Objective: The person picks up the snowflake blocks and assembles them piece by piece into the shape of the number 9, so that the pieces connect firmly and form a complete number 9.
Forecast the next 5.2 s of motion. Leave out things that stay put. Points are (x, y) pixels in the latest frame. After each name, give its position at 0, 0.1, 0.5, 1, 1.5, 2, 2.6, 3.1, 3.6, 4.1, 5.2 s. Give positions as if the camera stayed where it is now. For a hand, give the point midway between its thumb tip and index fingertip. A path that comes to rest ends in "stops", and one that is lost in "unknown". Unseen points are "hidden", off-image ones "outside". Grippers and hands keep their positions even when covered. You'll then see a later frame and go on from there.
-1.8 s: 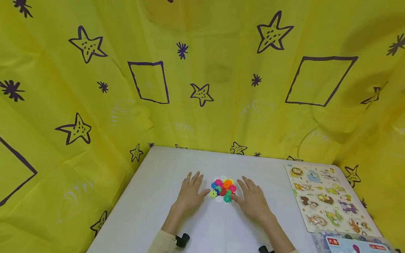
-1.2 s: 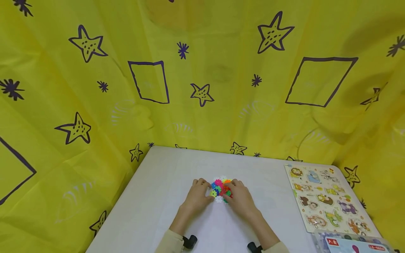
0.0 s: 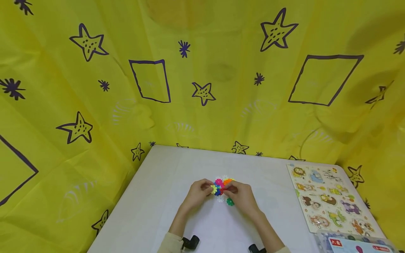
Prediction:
dark green snowflake block: (230, 202) (230, 202) (230, 202) (230, 202) (230, 202) (230, 202) (230, 202) (231, 200) (232, 199) (225, 190) (224, 190)
right hand: (227, 192) (226, 191) (225, 190) (223, 191) (222, 192) (223, 192) (229, 199) (231, 202) (233, 202) (231, 192) (230, 191)

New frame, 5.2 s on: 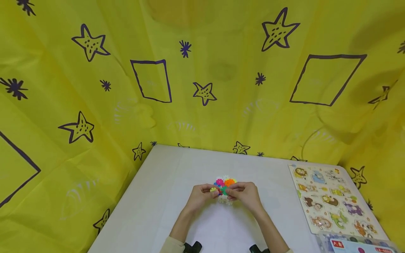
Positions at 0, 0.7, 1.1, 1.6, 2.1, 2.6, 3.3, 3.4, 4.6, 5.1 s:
dark green snowflake block: (225, 190) (221, 190) (218, 187) (218, 184) (219, 186) (221, 186) (220, 185) (220, 186) (217, 186) (217, 186)
red snowflake block: hidden hidden (232, 190) (234, 188) (228, 188) (226, 187) (225, 187) (225, 187) (222, 186) (222, 186)

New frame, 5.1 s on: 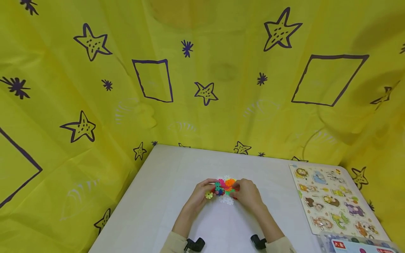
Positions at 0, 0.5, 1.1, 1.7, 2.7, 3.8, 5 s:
yellow snowflake block: (209, 195) (210, 197) (209, 197) (209, 198) (209, 198) (208, 199) (210, 205)
dark green snowflake block: (218, 186) (216, 183) (215, 183) (216, 184) (215, 185) (212, 184) (212, 193)
light green snowflake block: (232, 191) (234, 190) (230, 185) (228, 187) (225, 187) (221, 181) (220, 184)
red snowflake block: (237, 197) (237, 197) (237, 197) (237, 197) (237, 197) (237, 195) (227, 185)
right hand: (234, 192) (237, 192) (234, 184) (233, 187) (231, 185) (240, 197) (230, 187)

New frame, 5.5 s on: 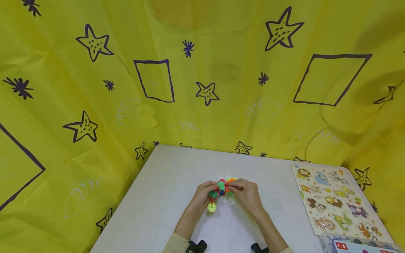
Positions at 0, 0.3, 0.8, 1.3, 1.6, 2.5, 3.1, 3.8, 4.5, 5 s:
red snowflake block: (217, 190) (217, 192) (214, 191) (213, 192) (212, 191) (211, 192) (212, 193) hidden hidden (208, 193)
light green snowflake block: (221, 186) (221, 188) (218, 186) (216, 186) (215, 186) (215, 185) (215, 185) (216, 187) (211, 184) (211, 187)
red snowflake block: (227, 185) (227, 187) (224, 185) (222, 184) (220, 184) hidden hidden hidden (216, 184) (215, 184)
white snowflake block: (232, 202) (232, 202) (232, 202) (232, 202) (231, 200) (230, 192) (228, 187) (226, 189) (221, 183) (220, 182)
right hand: (230, 188) (230, 190) (233, 192) (236, 199) (233, 202) (234, 194) (233, 187) (231, 190) (229, 188) (226, 200)

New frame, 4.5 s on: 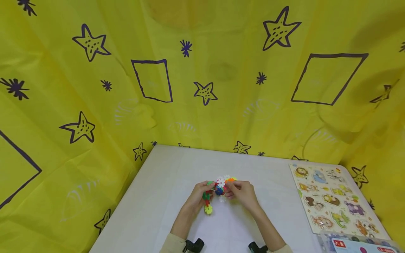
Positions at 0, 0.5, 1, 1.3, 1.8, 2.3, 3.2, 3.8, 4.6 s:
yellow snowflake block: (208, 209) (210, 210) (212, 211) (216, 210) (217, 212) (218, 216) (218, 221) (217, 223) (222, 219)
red snowflake block: (207, 203) (208, 204) (210, 206) (212, 206) (213, 208) (214, 211) (214, 216) (213, 217) (217, 215)
dark green snowflake block: (206, 196) (207, 198) (208, 199) (208, 201) (209, 203) (209, 205) (210, 209) stops
red snowflake block: hidden (206, 193) (207, 194) (208, 196) (208, 198) (209, 199) (210, 203) stops
light green snowflake block: (210, 183) (210, 186) (209, 189) (209, 191) (209, 193) (209, 194) (210, 197) stops
red snowflake block: (215, 184) (214, 183) (214, 184) hidden hidden hidden (214, 192) stops
white snowflake block: (223, 199) (222, 199) (223, 196) (223, 185) (222, 184) (223, 185) (224, 186) (224, 187) (220, 187)
right hand: (228, 187) (225, 200) (227, 196) (228, 188) (227, 186) (228, 187) (227, 189) (225, 190) (237, 186)

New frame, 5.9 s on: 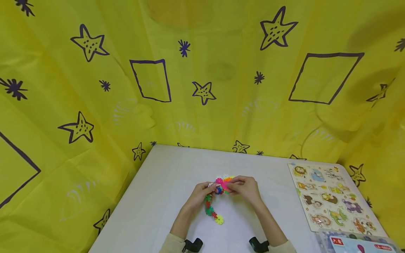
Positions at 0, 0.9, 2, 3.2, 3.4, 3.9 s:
white snowflake block: (211, 185) (213, 187) (210, 186) hidden hidden (207, 194)
pink snowflake block: (225, 186) (224, 187) (222, 186) (218, 183) stops

